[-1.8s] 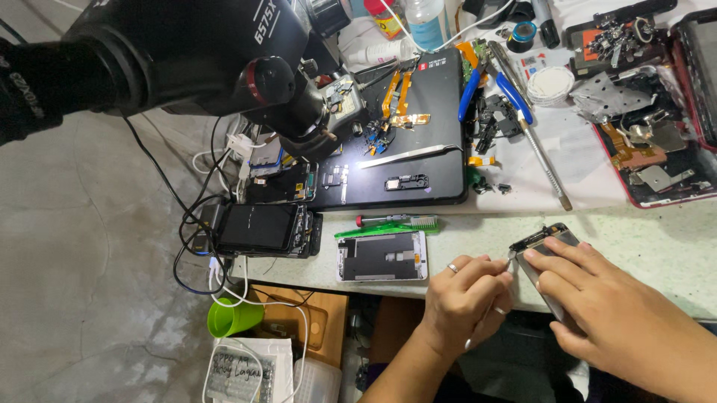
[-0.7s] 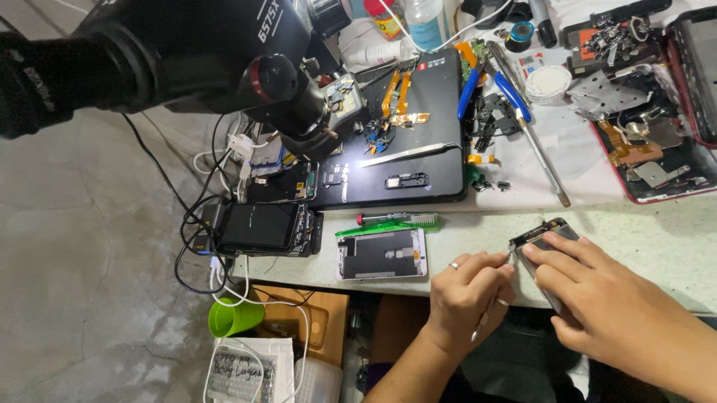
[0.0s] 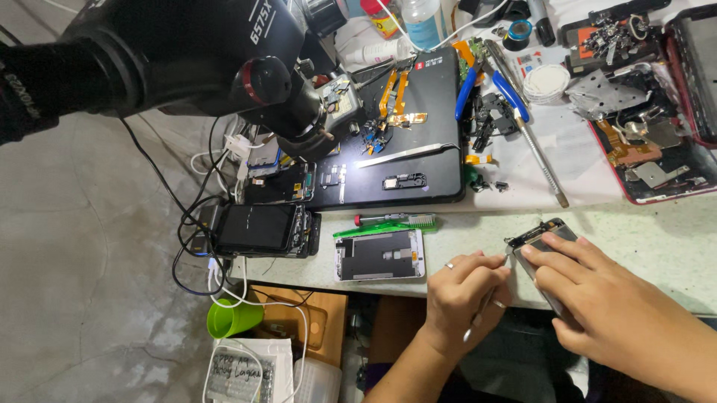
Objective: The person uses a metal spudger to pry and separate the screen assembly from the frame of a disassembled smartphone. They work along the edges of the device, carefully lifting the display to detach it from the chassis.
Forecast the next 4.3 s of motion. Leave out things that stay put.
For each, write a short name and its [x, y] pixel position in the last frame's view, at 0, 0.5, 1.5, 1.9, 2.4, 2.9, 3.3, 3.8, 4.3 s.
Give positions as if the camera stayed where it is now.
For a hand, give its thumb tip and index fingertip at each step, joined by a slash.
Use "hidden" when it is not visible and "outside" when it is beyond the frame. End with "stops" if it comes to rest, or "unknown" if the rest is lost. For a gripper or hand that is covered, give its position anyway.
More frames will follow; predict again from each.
thin metal spudger: [485, 299] [489, 298] [493, 296] [490, 296] [490, 304] [487, 307] [491, 299] [483, 309] [495, 314]

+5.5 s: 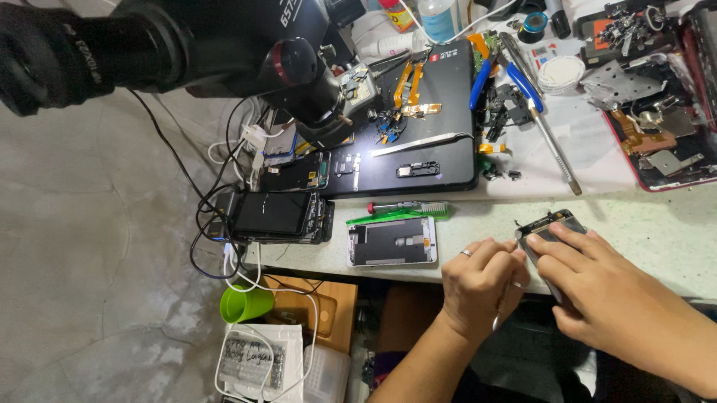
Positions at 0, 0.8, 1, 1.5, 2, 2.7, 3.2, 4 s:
thin metal spudger: [505, 288] [507, 290] [513, 292] [506, 289] [495, 277] [493, 294] [500, 297] [506, 296]
dark disassembled smartphone with gray panel: [561, 254] [561, 254] [561, 254] [564, 254] [564, 255] [569, 253] [579, 247] [578, 247]
left hand: [524, 258]/[515, 263] [526, 263]/[521, 260] [530, 263]/[524, 256] [525, 262]/[522, 258] [520, 257]/[514, 250] [514, 276]/[512, 271] [520, 278]/[520, 277] [530, 272]/[519, 282]
right hand: [561, 306]/[545, 265] [558, 306]/[553, 274] [558, 307]/[539, 261] [559, 305]/[554, 274] [561, 310]/[554, 277] [601, 308]/[568, 274] [586, 297]/[552, 257] [594, 281]/[552, 255]

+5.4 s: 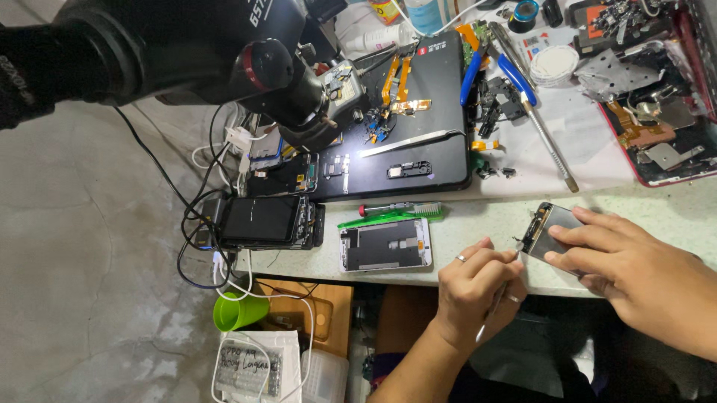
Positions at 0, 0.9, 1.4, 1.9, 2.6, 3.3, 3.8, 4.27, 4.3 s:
thin metal spudger: [497, 299] [496, 294] [498, 290] [501, 293] [495, 290] [496, 285] [501, 276] [461, 271] [460, 275]
dark disassembled smartphone with gray panel: [575, 245] [573, 244] [573, 244] [574, 244] [575, 242] [595, 248] stops
left hand: [516, 269]/[516, 268] [518, 268]/[514, 269] [524, 268]/[514, 270] [527, 267]/[516, 274] [521, 264]/[513, 266] [532, 270]/[519, 260] [517, 244]/[507, 243] [492, 232]/[480, 236] [491, 234]/[479, 239]
right hand: [585, 279]/[549, 257] [592, 277]/[549, 254] [592, 278]/[553, 256] [587, 278]/[553, 256] [592, 278]/[554, 257] [622, 296]/[555, 269] [613, 288]/[555, 265] stops

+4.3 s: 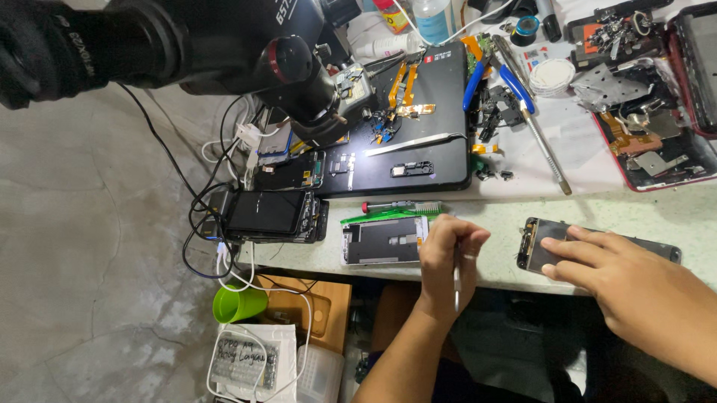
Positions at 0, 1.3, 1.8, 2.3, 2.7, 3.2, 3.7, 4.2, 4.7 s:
thin metal spudger: [456, 269] [502, 271] [500, 267] [466, 311] [468, 285] [477, 280] [482, 276] [486, 275] [480, 272]
dark disassembled smartphone with gray panel: [585, 251] [585, 253] [585, 250] [585, 253] [573, 252] [564, 250] stops
left hand: [487, 230]/[475, 235] [516, 251]/[513, 251] [519, 232]/[508, 231] [519, 321]/[505, 280] [496, 278]/[496, 271] [497, 269]/[502, 259] [498, 266]/[500, 252] [500, 263]/[504, 248] [501, 257]/[503, 246]
right hand: [606, 291]/[546, 265] [599, 288]/[549, 268] [605, 293]/[551, 270] [590, 285]/[550, 269] [562, 278]/[527, 236] [556, 272]/[522, 232] [553, 274]/[536, 230] [555, 274]/[517, 232] [557, 272]/[520, 234]

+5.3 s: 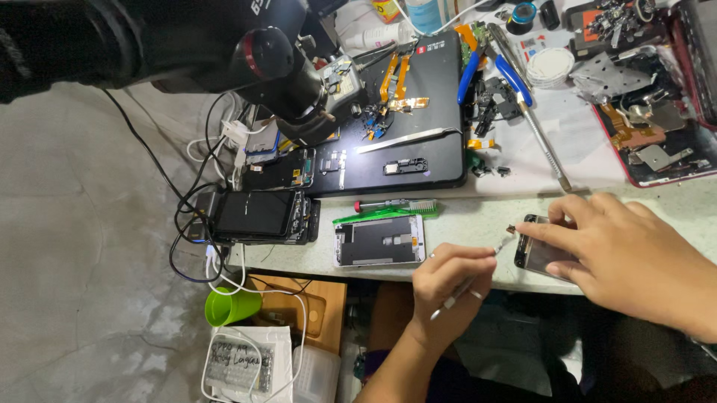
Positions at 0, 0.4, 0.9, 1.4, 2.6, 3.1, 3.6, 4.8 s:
thin metal spudger: [465, 283] [483, 304] [493, 312] stops
left hand: [493, 267]/[491, 262] [498, 288]/[502, 280] [511, 295]/[509, 283] [509, 296]/[509, 289] [519, 289]/[514, 290] [514, 286]/[512, 280] [520, 290]/[511, 298] [513, 285]/[513, 278]

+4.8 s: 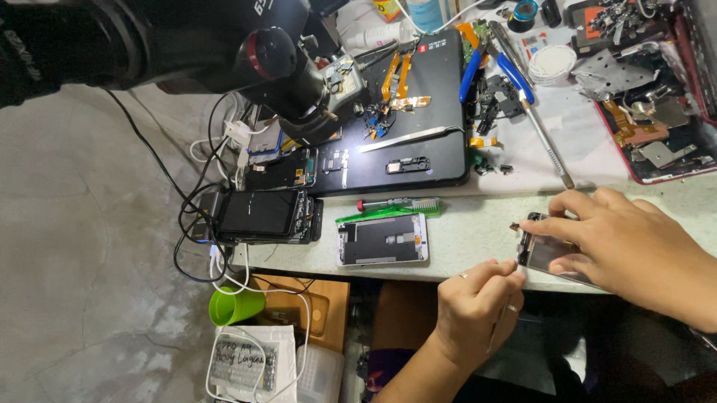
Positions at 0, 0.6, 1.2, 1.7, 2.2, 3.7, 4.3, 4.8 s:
thin metal spudger: [502, 310] [494, 308] [495, 310] [493, 307] [499, 311] [505, 301] [493, 298] [499, 307]
left hand: [520, 282]/[520, 275] [514, 291]/[514, 284] [518, 287]/[517, 283] [513, 289]/[513, 282] [526, 285]/[515, 293] [523, 281]/[523, 269] [513, 285]/[515, 279] [519, 287]/[518, 285]

